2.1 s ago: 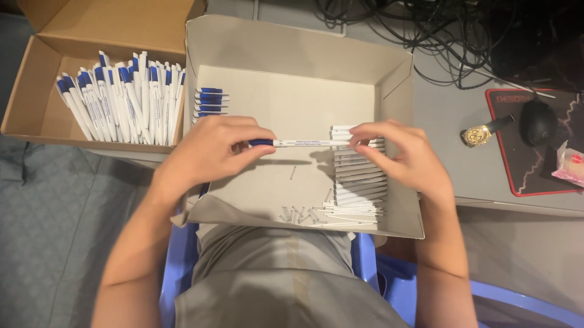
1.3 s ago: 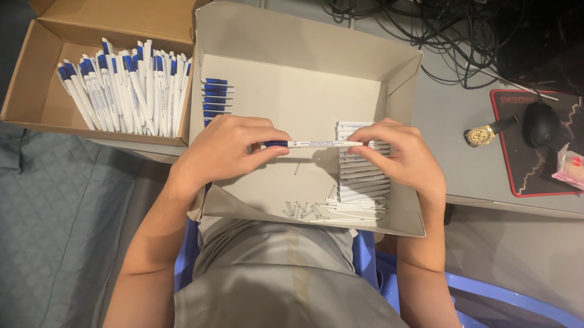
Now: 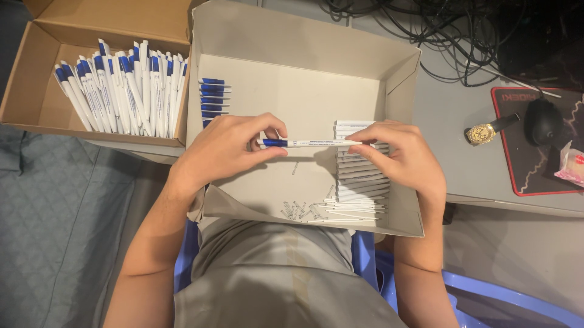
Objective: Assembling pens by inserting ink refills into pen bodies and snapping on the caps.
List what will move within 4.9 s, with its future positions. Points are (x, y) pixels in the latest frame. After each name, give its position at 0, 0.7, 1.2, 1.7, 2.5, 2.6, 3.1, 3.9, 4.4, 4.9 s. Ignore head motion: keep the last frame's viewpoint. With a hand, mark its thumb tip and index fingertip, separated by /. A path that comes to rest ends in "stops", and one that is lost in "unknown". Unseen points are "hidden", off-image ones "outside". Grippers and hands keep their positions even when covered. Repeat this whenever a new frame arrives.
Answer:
left hand: (283, 154)/(286, 135) (283, 158)/(279, 139) (279, 150)/(284, 131) (280, 146)/(290, 139) (280, 141)/(290, 131) (280, 141)/(290, 132) (281, 144)/(291, 135) (282, 145)/(291, 135) stops

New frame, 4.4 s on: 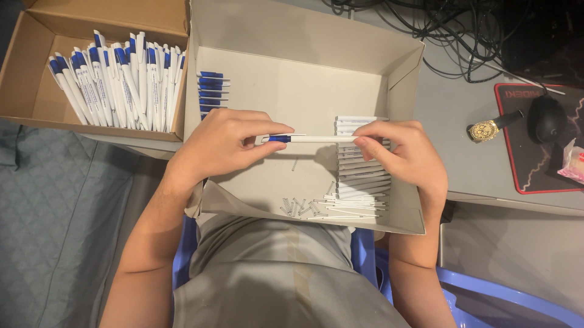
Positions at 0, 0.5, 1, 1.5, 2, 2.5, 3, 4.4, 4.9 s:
right hand: (362, 137)/(349, 142) (362, 135)/(352, 146) (359, 138)/(347, 137) (360, 137)/(351, 150) (360, 133)/(363, 161) (356, 146)/(347, 141) (360, 137)/(352, 151) (357, 138)/(355, 160) (357, 143)/(343, 142)

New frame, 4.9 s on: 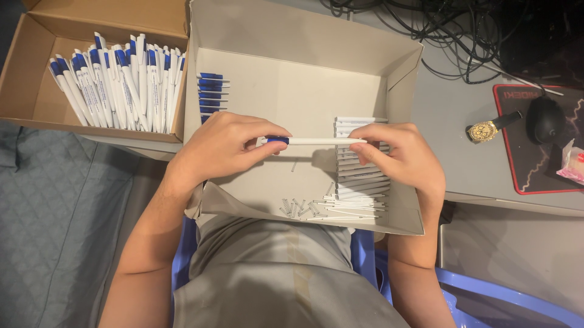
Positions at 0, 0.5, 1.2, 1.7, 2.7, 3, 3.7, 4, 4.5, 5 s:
white pen with blue cap: (312, 140) (311, 144) (311, 142) (312, 144) (313, 145) (283, 124) (124, 46) (105, 46) (123, 78) (48, 82)
left hand: (283, 143)/(290, 139) (283, 150)/(288, 138) (283, 147)/(289, 140) (284, 149)/(290, 138) (284, 147)/(292, 139) (265, 123)/(264, 111) outside/(114, 20) (102, 15)/(97, 33) (135, 50)/(118, 8) (221, 138)/(213, 141)
right hand: (356, 143)/(343, 142) (355, 140)/(354, 162) (354, 143)/(343, 147) (354, 142)/(355, 163) (352, 145)/(349, 158) (349, 149)/(348, 155) (350, 149)/(354, 156) (353, 153)/(362, 161) (372, 208)/(386, 206) (374, 221)/(389, 210)

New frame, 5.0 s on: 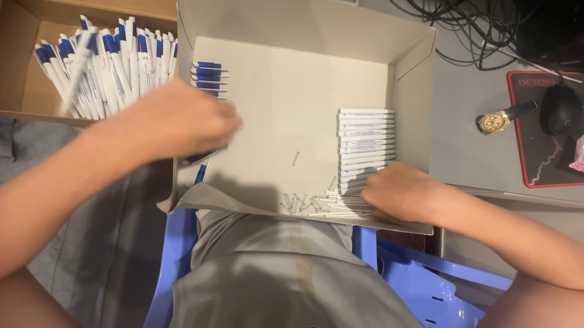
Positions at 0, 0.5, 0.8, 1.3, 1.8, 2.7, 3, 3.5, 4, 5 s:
thin white ink refill: hidden hidden hidden (351, 190) (373, 160) (407, 139) (397, 138) (384, 141) (371, 150) (348, 130)
small metal spring: (296, 159) (296, 159) (296, 159) (296, 159) (308, 152) (333, 139) (335, 141) (337, 145) (331, 142) (349, 129)
left hand: (217, 130)/(208, 134) (219, 164)/(214, 171) (215, 159)/(211, 168) (256, 148)/(251, 147) (288, 144)/(289, 157) (325, 141)/(324, 145) (325, 141)/(324, 147) (328, 142)/(326, 150) (321, 142)/(325, 140) (351, 138)/(352, 135)
right hand: (376, 215)/(393, 204) (379, 203)/(391, 202) (382, 202)/(392, 202) (384, 199)/(387, 195) (364, 162)/(369, 163) (370, 141)/(354, 146) (362, 143)/(364, 142) (354, 149)/(355, 147) (354, 150)/(340, 149) (342, 142)/(328, 146)

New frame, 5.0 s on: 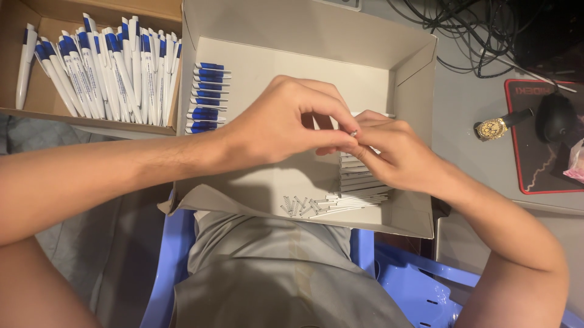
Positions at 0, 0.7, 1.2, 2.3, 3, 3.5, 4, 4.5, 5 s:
thin white ink refill: (352, 135) (291, 107) (306, 103) hidden hidden hidden hidden hidden hidden
small metal spring: (353, 134) (325, 112) (320, 103) hidden hidden hidden hidden hidden hidden
white pen barrel: (365, 115) (365, 115) (357, 114) (326, 135) (318, 149) (314, 153) stops
left hand: (355, 142)/(356, 140) (321, 115)/(320, 116) (299, 108)/(318, 101) (285, 132)/(331, 113) (216, 187)/(214, 190) (212, 179)/(217, 181) (210, 177)/(206, 181) (210, 178)/(210, 183) (202, 180)/(202, 178)
right hand: (345, 146)/(330, 150) (360, 104)/(366, 111) (374, 106)/(364, 113) (323, 136)/(317, 125) (314, 149)/(307, 144) stops

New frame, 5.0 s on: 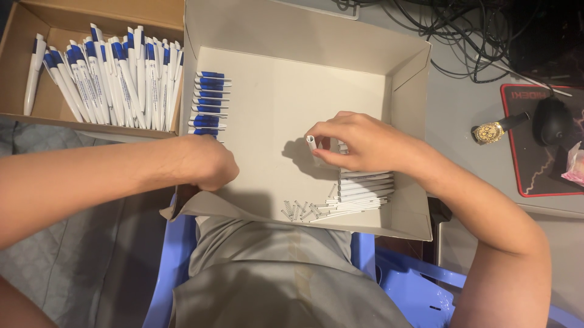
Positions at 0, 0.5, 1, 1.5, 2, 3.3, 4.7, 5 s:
white pen barrel: (314, 149) (319, 150) (319, 148) (323, 145) (332, 143) (327, 138) (355, 117) (352, 125)
small beige click plunger: hidden (293, 130) (306, 133) (304, 136) (310, 140) (315, 132) (320, 113) (319, 120)
blue pen cap with white clip: (213, 75) (213, 75) (213, 75) (213, 75) (213, 75) hidden (303, 114) (306, 120)
left hand: (205, 182)/(205, 180) (288, 127)/(267, 129) (279, 125)/(278, 130) (270, 131)/(266, 142) (274, 139)/(272, 148) (218, 69)/(219, 67) (290, 120)/(300, 108) (295, 127)/(302, 114)
right hand: (316, 151)/(310, 147) (319, 146)/(317, 145) (318, 148)/(315, 147) (317, 146)/(313, 145) (319, 146)/(312, 143) (320, 144)/(316, 133) (342, 116)/(327, 109) (335, 125)/(320, 118)

